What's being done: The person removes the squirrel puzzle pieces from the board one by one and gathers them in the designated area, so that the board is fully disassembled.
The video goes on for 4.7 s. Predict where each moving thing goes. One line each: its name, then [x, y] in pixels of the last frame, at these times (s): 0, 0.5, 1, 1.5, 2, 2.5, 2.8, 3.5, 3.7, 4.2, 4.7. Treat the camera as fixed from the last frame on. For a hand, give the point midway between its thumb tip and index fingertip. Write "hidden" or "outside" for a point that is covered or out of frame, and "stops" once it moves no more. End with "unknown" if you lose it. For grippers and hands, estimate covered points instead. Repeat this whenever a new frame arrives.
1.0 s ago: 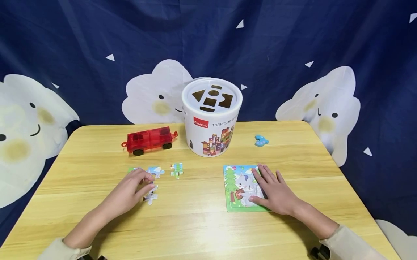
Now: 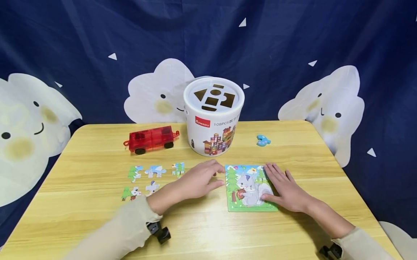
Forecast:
gray squirrel tail puzzle piece: [265, 188] [265, 188] [265, 188] [265, 188] [265, 188] [264, 188] [264, 188] [263, 188] [263, 188] [262, 187] [250, 185]
left hand: [224, 178] [252, 180] [255, 183] [256, 185] [255, 184] [256, 183] [255, 182] [254, 183] [254, 184] [253, 183] [242, 181]

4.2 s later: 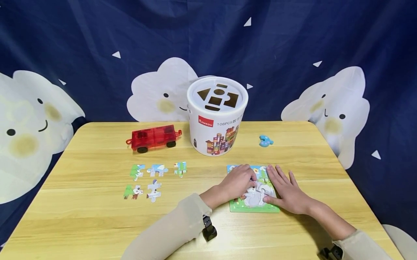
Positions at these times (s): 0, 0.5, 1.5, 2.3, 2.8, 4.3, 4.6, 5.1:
gray squirrel tail puzzle piece: [264, 188] [252, 186] [194, 187] [179, 189] stops
left hand: [256, 184] [244, 181] [185, 186] [169, 189] [169, 187] [239, 194] stops

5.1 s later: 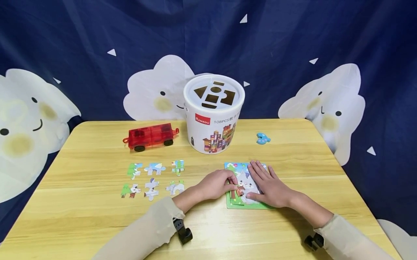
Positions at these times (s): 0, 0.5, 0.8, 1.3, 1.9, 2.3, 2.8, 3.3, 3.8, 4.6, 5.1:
green corner puzzle piece with trunk and acorn: [237, 196] [236, 194] [230, 194] [201, 197] [151, 210] [117, 220] stops
left hand: [236, 188] [235, 186] [230, 184] [202, 188] [152, 200] [117, 208] [119, 207] [121, 205] [133, 198] [218, 186] [246, 195]

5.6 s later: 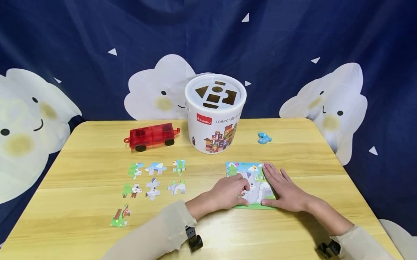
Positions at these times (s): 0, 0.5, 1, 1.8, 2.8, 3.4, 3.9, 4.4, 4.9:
gray squirrel body puzzle piece: [252, 199] [252, 198] [251, 197] [251, 196] [224, 191] [186, 198] [152, 208] [148, 213] [149, 213]
left hand: [248, 199] [248, 199] [248, 199] [247, 198] [220, 191] [181, 199] [145, 207] [143, 213] [144, 212]

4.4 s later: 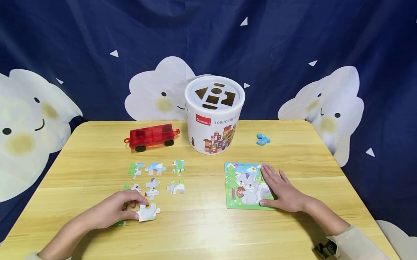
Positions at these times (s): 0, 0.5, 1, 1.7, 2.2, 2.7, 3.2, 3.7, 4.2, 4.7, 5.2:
left hand: [142, 212] [143, 212] [142, 212] [155, 204] [202, 188] [242, 187] [257, 193] [258, 194] [259, 196] [259, 194] [258, 189]

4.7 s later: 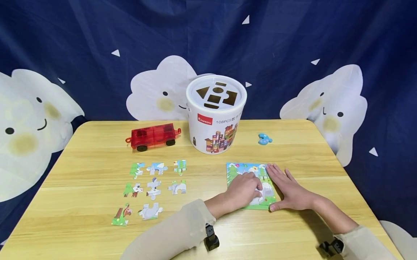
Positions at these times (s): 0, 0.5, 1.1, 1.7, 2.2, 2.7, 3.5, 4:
green and gray corner puzzle piece: [267, 198] [266, 195] [256, 192] [230, 193] [203, 194] [178, 200] [177, 210] [177, 210]
left hand: [261, 194] [260, 189] [252, 187] [227, 188] [199, 191] [173, 197] [172, 207] [170, 206]

